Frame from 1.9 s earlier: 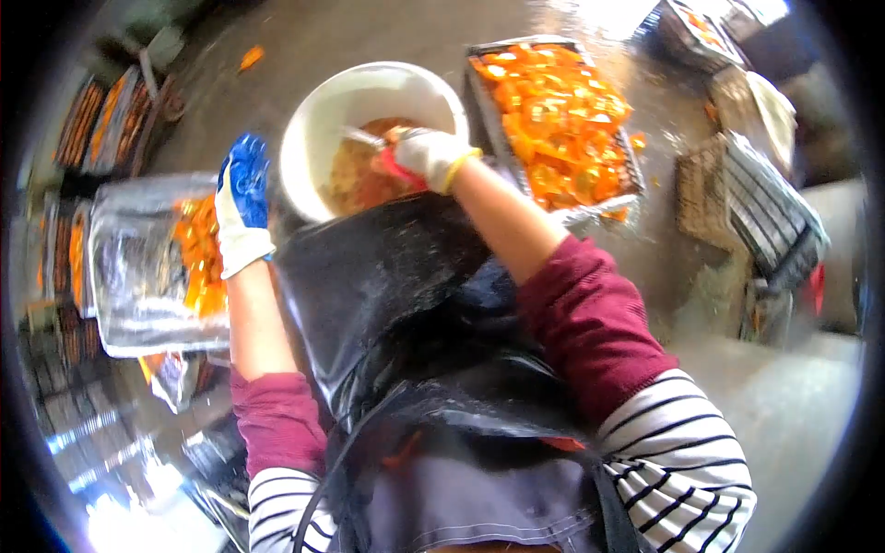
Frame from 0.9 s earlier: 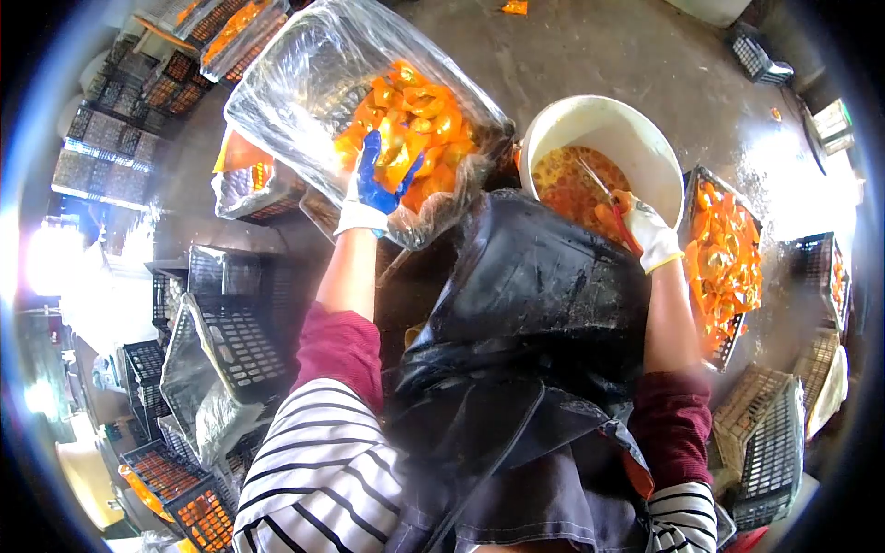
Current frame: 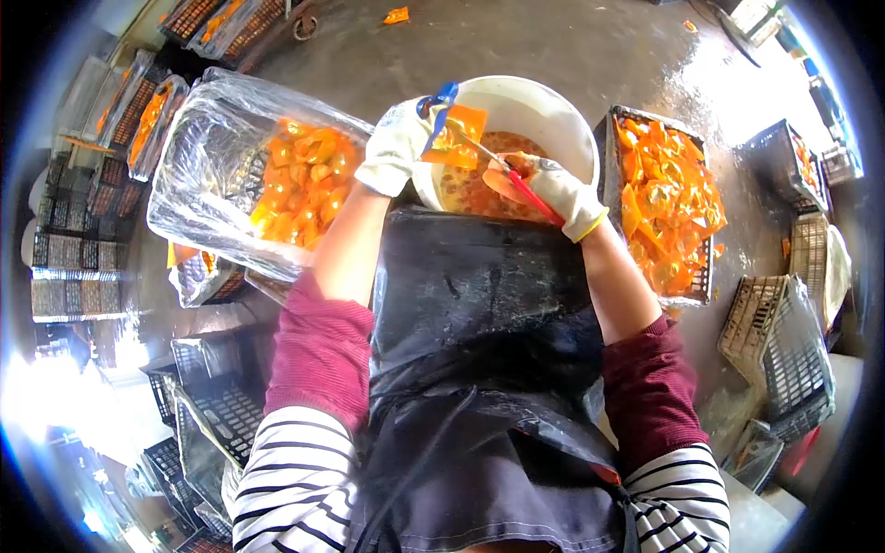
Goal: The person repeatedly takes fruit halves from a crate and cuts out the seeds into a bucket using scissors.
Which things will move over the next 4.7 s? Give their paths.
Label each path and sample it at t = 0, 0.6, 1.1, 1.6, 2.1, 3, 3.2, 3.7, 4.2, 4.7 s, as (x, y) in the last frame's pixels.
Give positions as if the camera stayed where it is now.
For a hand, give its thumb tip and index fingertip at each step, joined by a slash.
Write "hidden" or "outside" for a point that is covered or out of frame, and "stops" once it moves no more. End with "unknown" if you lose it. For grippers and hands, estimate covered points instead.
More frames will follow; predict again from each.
red-handled scissors: (512, 174) (531, 159) (528, 155) (526, 160) (522, 164) (526, 159) (529, 157) (555, 145) (579, 144) (630, 163)
orange plastic packet: (458, 137) (475, 107) (494, 116) (489, 115) (491, 130) (499, 120) (500, 120) (531, 95) (565, 91) (690, 156)
left hand: (446, 100)/(441, 114) (460, 107)/(454, 98) (468, 109)/(470, 96) (488, 131)/(487, 119) (477, 145)/(466, 141) (495, 129)/(482, 111) (504, 137)/(489, 116) (510, 150)/(518, 148) (481, 142)/(491, 141) (469, 134)/(482, 130)
right hand: (503, 178)/(495, 170) (522, 163)/(523, 155) (521, 162)/(521, 152) (518, 163)/(520, 150) (526, 167)/(519, 160) (525, 162)/(529, 160) (525, 160)/(527, 155) (545, 137)/(532, 131) (567, 140)/(556, 133) (649, 149)/(619, 133)

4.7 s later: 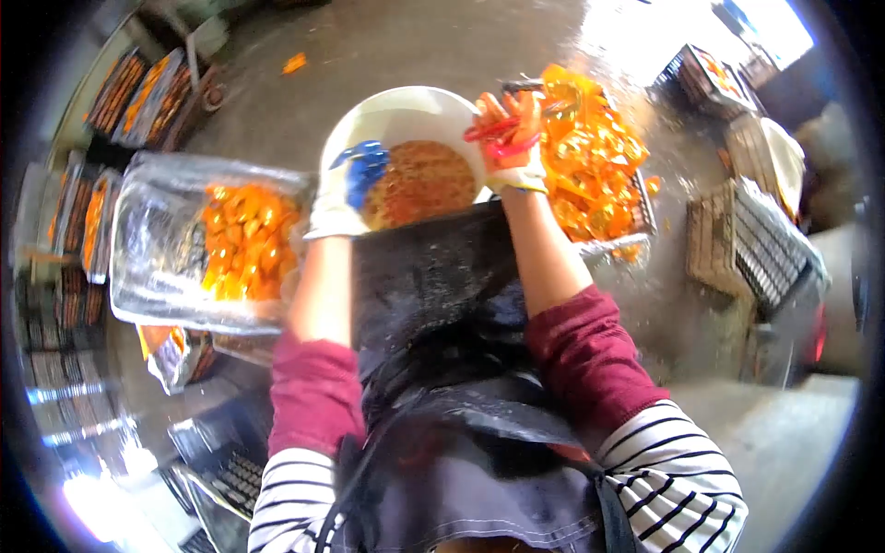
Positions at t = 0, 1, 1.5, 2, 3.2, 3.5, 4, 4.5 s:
red-handled scissors: (514, 124) (464, 127) (454, 136) (457, 138) (416, 163) (423, 153) (425, 155) (416, 152)
orange plastic packet: hidden hidden hidden (239, 176) (361, 138) (373, 113) (388, 126) (382, 121)
left hand: (363, 150)/(375, 144) (264, 235)/(252, 233) (277, 238)/(274, 240) (246, 170)/(246, 165) (347, 118)/(360, 114) (379, 129)/(370, 111) (388, 145)/(375, 132) (370, 126)/(364, 117)
right hand: (526, 104)/(498, 102) (464, 100)/(441, 108) (452, 136)/(437, 110) (447, 123)/(431, 124) (407, 173)/(407, 171) (415, 157)/(415, 153) (419, 161)/(420, 154) (401, 160)/(405, 163)

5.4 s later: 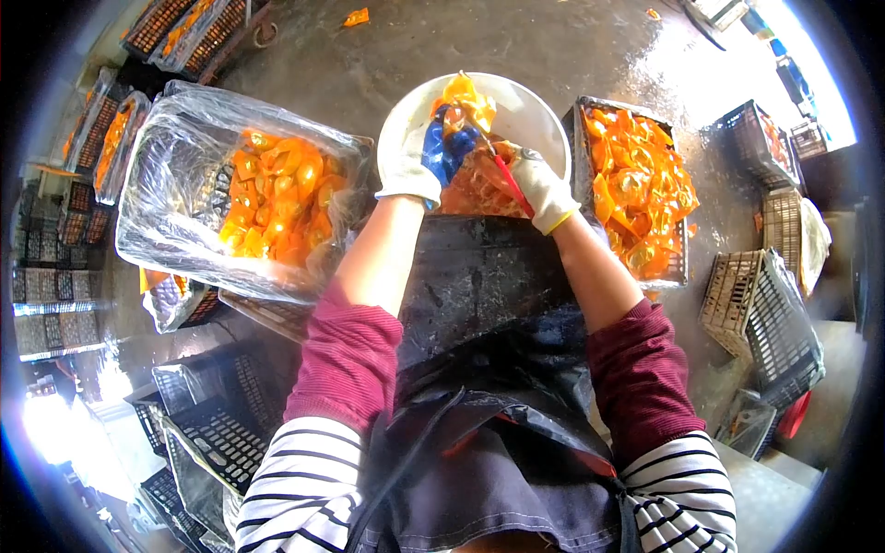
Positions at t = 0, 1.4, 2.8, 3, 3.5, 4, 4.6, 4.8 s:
red-handled scissors: (496, 158) (559, 142) (509, 167) (494, 166) (494, 164) (498, 157) (550, 157) (595, 157)
orange plastic packet: hidden hidden (377, 109) (427, 103) (445, 115) (452, 108) (559, 65) hidden
left hand: (451, 118)/(449, 102) (336, 229)/(317, 218) (373, 88)/(390, 85) (397, 77)/(418, 71) (422, 94)/(437, 92) (438, 108)/(438, 94) (372, 99)/(384, 94) (260, 184)/(274, 177)
right hand: (486, 161)/(481, 155) (583, 117)/(542, 114) (488, 159)/(479, 147) (481, 174)/(470, 158) (483, 171)/(481, 170) (490, 160)/(484, 158) (564, 121)/(541, 117) (629, 131)/(598, 122)

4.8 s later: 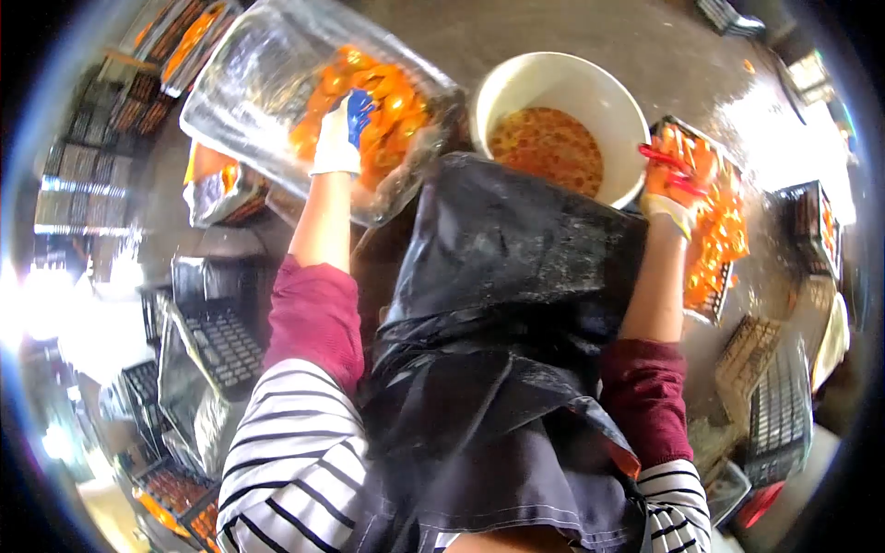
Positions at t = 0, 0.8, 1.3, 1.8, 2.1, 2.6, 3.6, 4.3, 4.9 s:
red-handled scissors: (675, 166) (646, 142) (626, 146) (574, 145) stops
orange plastic packet: hidden hidden (452, 102) (544, 98) (546, 94) (550, 94) (553, 88) (544, 89) (540, 76)
left hand: (354, 93)/(368, 91) (388, 143)/(396, 149) (435, 75)/(450, 69) (526, 66)/(541, 62) (534, 61)/(547, 60) (545, 81)/(536, 68) (551, 91)/(544, 85) (531, 108)/(538, 92) (534, 94)/(537, 78)
right hand: (710, 152)/(685, 135) (665, 126)/(644, 113) (624, 130)/(604, 120) (564, 151)/(557, 139) (566, 151)/(559, 139) (565, 145)/(564, 139) (561, 145)/(561, 140) (561, 135)/(564, 140) (556, 144)/(560, 143)

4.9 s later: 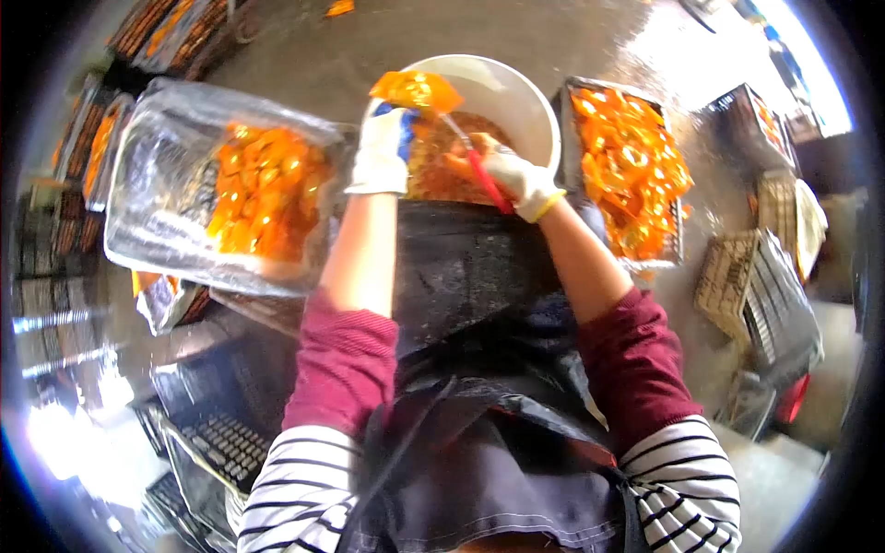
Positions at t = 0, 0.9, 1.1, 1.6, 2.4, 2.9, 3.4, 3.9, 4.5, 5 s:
red-handled scissors: (472, 153) (469, 148) (468, 149) (470, 147) (477, 142) (511, 146) (556, 123) (535, 117) (532, 127) (487, 142)
orange plastic packet: (416, 91) (421, 97) (419, 98) (433, 107) (446, 109) (475, 94) hidden hidden hidden hidden
orange plastic packet: hidden hidden hidden hidden hidden hidden hidden (308, 195) (322, 123) (405, 93)
left hand: (414, 113)/(415, 95) (414, 116)/(409, 93) (418, 115)/(415, 97) (422, 126)/(423, 135) (430, 100)/(427, 100) (403, 91)/(418, 90) (281, 194)/(276, 188) (301, 177)/(306, 169) (319, 104)/(328, 99) (392, 69)/(409, 69)
right hand: (451, 157)/(458, 151) (449, 154)/(452, 148) (455, 154)/(457, 151) (454, 153)/(461, 147) (467, 151)/(462, 155) (499, 128)/(493, 135) (589, 91)/(537, 82) (559, 97)/(529, 86) (515, 116)/(504, 104) (470, 145)/(466, 136)

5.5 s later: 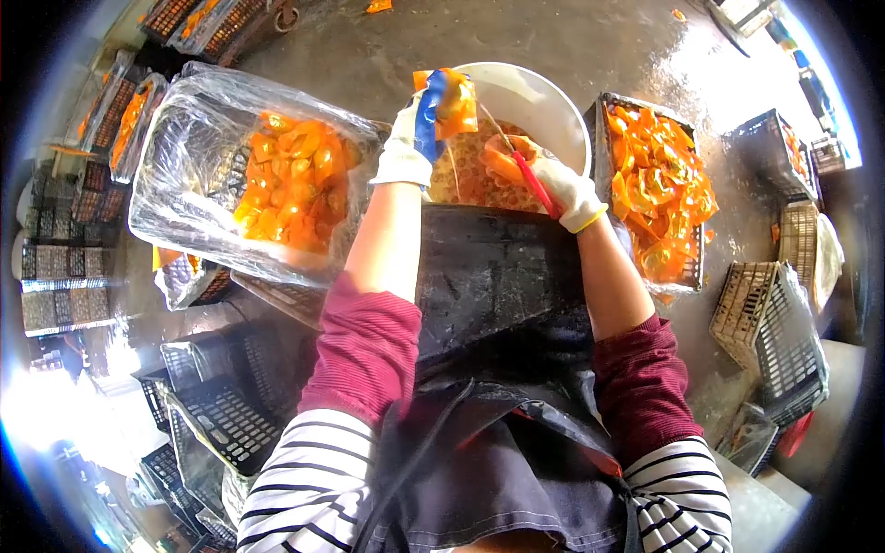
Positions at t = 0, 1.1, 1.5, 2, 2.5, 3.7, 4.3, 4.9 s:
red-handled scissors: (517, 156) (584, 135) (556, 142) (493, 173) (499, 172) (509, 156) stops
orange plastic packet: hidden hidden (340, 174) (398, 128) (437, 137) (470, 106) stops
left hand: (440, 79)/(452, 85) (322, 165)/(303, 156) (321, 175)/(321, 181) (375, 119)/(382, 110) (424, 91)/(431, 100) (473, 115)/(465, 101) (464, 107)/(464, 100) (461, 112)/(460, 95)
right hand: (501, 160)/(491, 152) (602, 104)/(579, 107) (562, 118)/(537, 112) (474, 185)/(468, 162) (490, 172)/(483, 168) (496, 158)/(496, 149) (493, 158)/(491, 164) (494, 161)/(495, 160)

